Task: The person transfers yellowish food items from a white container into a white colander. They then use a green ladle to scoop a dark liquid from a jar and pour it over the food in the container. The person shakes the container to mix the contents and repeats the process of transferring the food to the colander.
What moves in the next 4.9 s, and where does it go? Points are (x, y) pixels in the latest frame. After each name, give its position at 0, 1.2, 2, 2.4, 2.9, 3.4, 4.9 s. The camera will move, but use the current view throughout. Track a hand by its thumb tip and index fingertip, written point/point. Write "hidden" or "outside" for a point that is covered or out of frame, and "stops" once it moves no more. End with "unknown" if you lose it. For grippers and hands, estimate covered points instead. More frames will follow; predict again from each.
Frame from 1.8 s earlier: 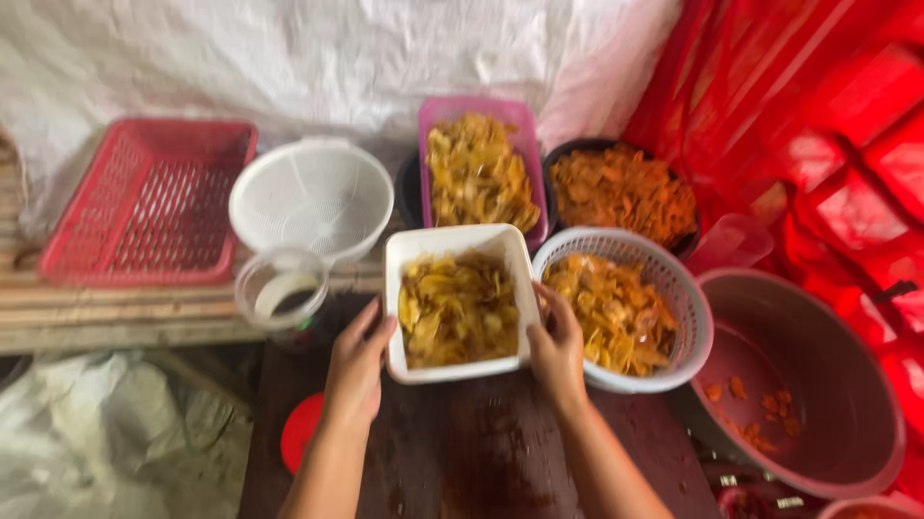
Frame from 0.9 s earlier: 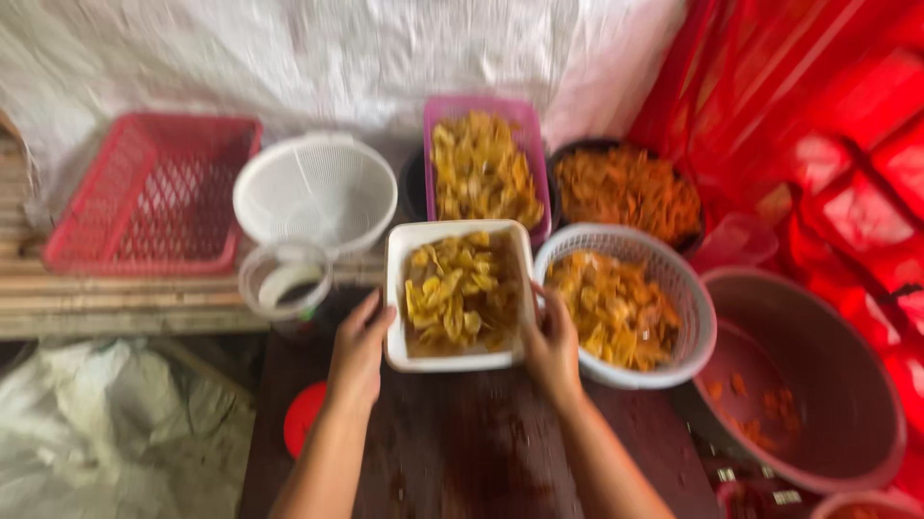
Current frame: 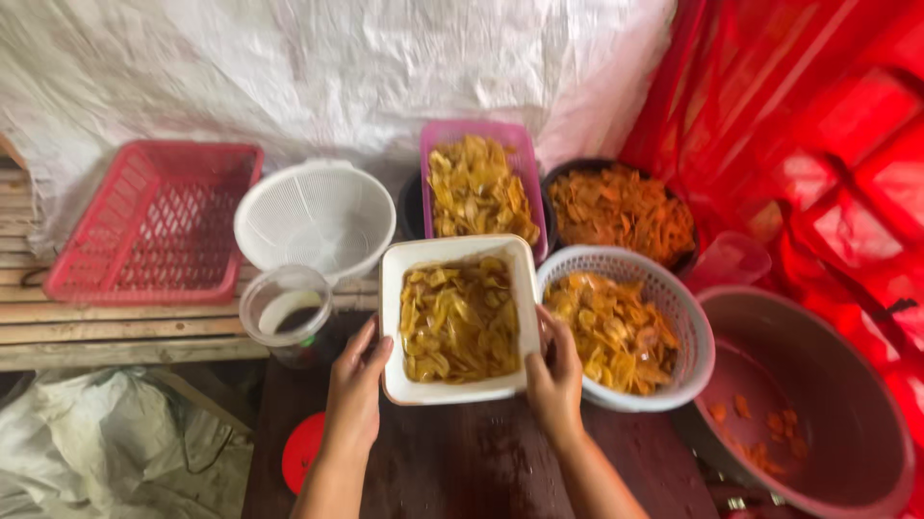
white square plastic container of yellow chips: (459, 320) (465, 302) (458, 302) (457, 298) (455, 307) (456, 315) (454, 303)
left hand: (390, 325)/(383, 301) (394, 318)/(392, 296) (388, 304)/(382, 281) (394, 317)/(400, 298) (389, 327)/(391, 309) (391, 332)/(394, 316) (386, 326)/(385, 310)
right hand: (532, 340)/(537, 296) (536, 336)/(540, 294) (533, 322)/(540, 279) (531, 341)/(538, 301) (528, 351)/(533, 311) (528, 358)/(532, 318) (528, 352)/(533, 309)

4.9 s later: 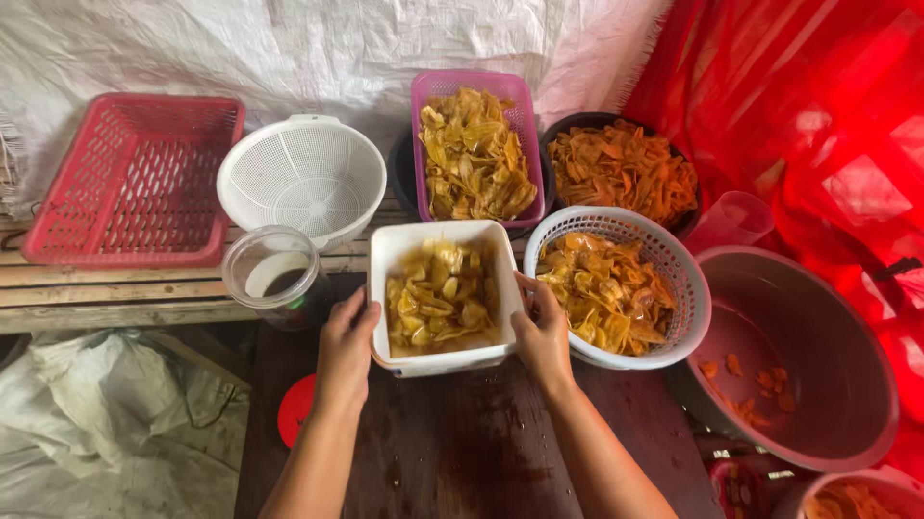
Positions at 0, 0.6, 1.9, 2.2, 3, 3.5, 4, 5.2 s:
left hand: (375, 321)/(374, 304) (376, 302)/(368, 275) (373, 320)/(368, 293) (371, 332)/(368, 310) (374, 336)/(377, 319) (374, 333)/(375, 313) (376, 331)/(373, 309) (375, 310)/(369, 280)
right hand: (519, 342)/(523, 299) (525, 316)/(532, 272) (518, 323)/(523, 283) (515, 342)/(515, 298) (518, 350)/(517, 310) (518, 345)/(518, 302) (517, 341)/(518, 299) (524, 321)/(529, 276)

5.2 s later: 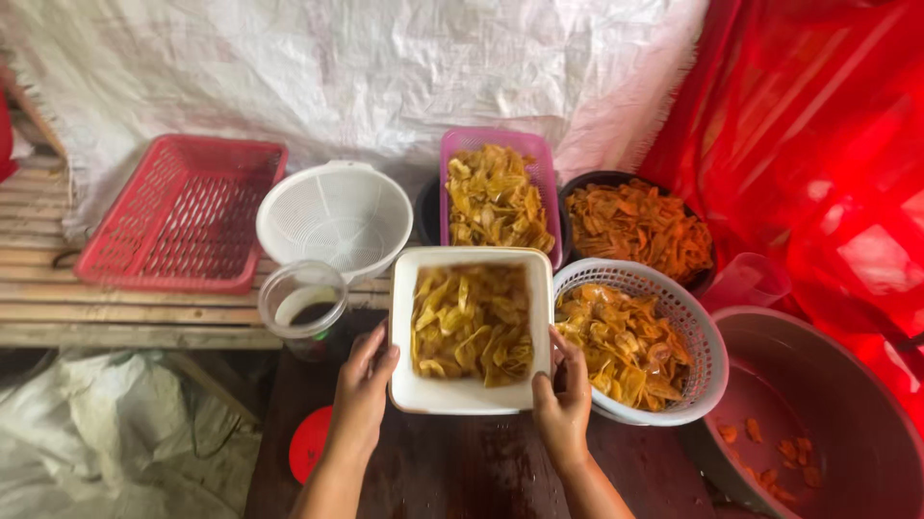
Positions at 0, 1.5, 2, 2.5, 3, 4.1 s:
white square plastic container of yellow chips: (471, 330) (472, 341) (469, 350) (461, 348) (466, 350) (469, 345)
left hand: (399, 333)/(394, 304) (396, 344)/(393, 316) (394, 348)/(390, 322) (388, 353)/(384, 324) (393, 355)/(388, 326) (396, 362)/(394, 333)
right hand: (542, 354)/(548, 311) (545, 364)/(551, 321) (539, 367)/(548, 323) (535, 372)/(544, 328) (542, 371)/(548, 325) (539, 376)/(547, 335)

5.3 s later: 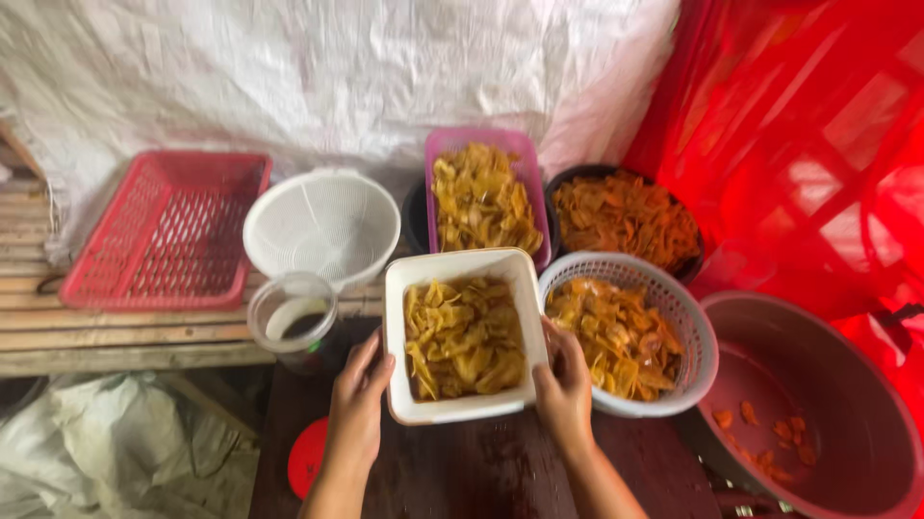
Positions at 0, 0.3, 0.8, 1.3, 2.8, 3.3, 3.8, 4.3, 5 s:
left hand: (393, 345)/(389, 317) (397, 338)/(391, 310) (398, 332)/(392, 304) (400, 330)/(393, 302) (394, 340)/(392, 314) (394, 347)/(392, 324) (391, 350)/(388, 328) (392, 361)/(391, 337) (395, 359)/(392, 338)
right hand: (541, 356)/(545, 313) (542, 351)/(547, 305) (544, 343)/(550, 299) (547, 342)/(551, 298) (540, 357)/(542, 310) (535, 359)/(536, 316) (537, 366)/(538, 321) (536, 376)/(540, 333) (536, 370)/(539, 325)

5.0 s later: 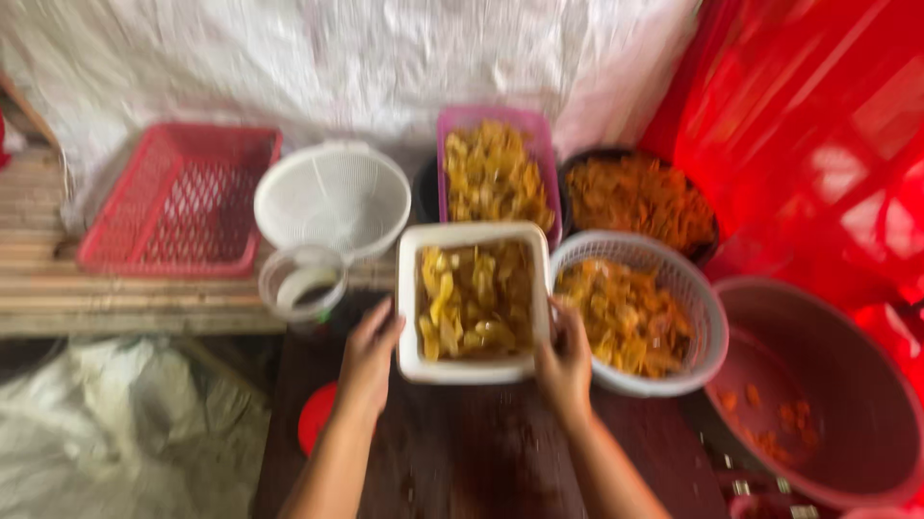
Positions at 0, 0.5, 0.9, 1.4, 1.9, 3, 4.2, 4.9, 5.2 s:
white square plastic container of yellow chips: (474, 303) (475, 311) (471, 324) (471, 319) (471, 310) (477, 311) (473, 288) (472, 288) (470, 304)
left hand: (401, 328)/(398, 307) (401, 330)/(397, 306) (398, 330)/(396, 306) (401, 333)/(401, 312) (402, 332)/(402, 311) (403, 316)/(400, 292) (400, 305)/(401, 283) (403, 320)/(405, 298) (401, 326)/(402, 304)
right hand: (541, 342)/(545, 298) (542, 347)/(549, 303) (539, 348)/(543, 306) (539, 352)/(544, 311) (542, 358)/(548, 316) (549, 334)/(553, 286) (545, 324)/(548, 279) (544, 337)/(547, 293) (543, 342)/(545, 301)

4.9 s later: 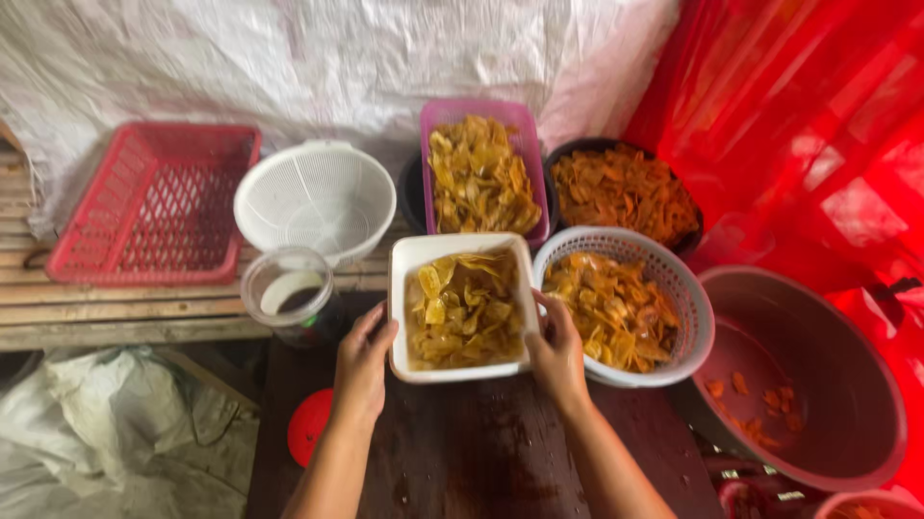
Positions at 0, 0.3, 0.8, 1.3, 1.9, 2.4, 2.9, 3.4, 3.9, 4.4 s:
white square plastic container of yellow chips: (463, 307) (463, 323) (462, 330) (462, 332) (464, 345) (457, 340) (464, 333) (465, 329) (464, 314) (638, 178)
left hand: (396, 342)/(397, 319) (394, 347)/(394, 325) (392, 355)/(392, 334) (392, 357)/(394, 335) (392, 353)/(388, 327) (386, 351)/(383, 324) (392, 348)/(391, 322) (394, 339)/(390, 314) (393, 322)/(388, 299) (536, 264)/(534, 262)
right hand: (537, 354)/(538, 309) (536, 359)/(537, 317) (533, 372)/(537, 327) (535, 372)/(537, 330) (536, 363)/(539, 317) (531, 356)/(533, 314) (536, 352)/(538, 308) (537, 351)/(541, 305) (536, 333)/(538, 288) (715, 211)/(728, 173)

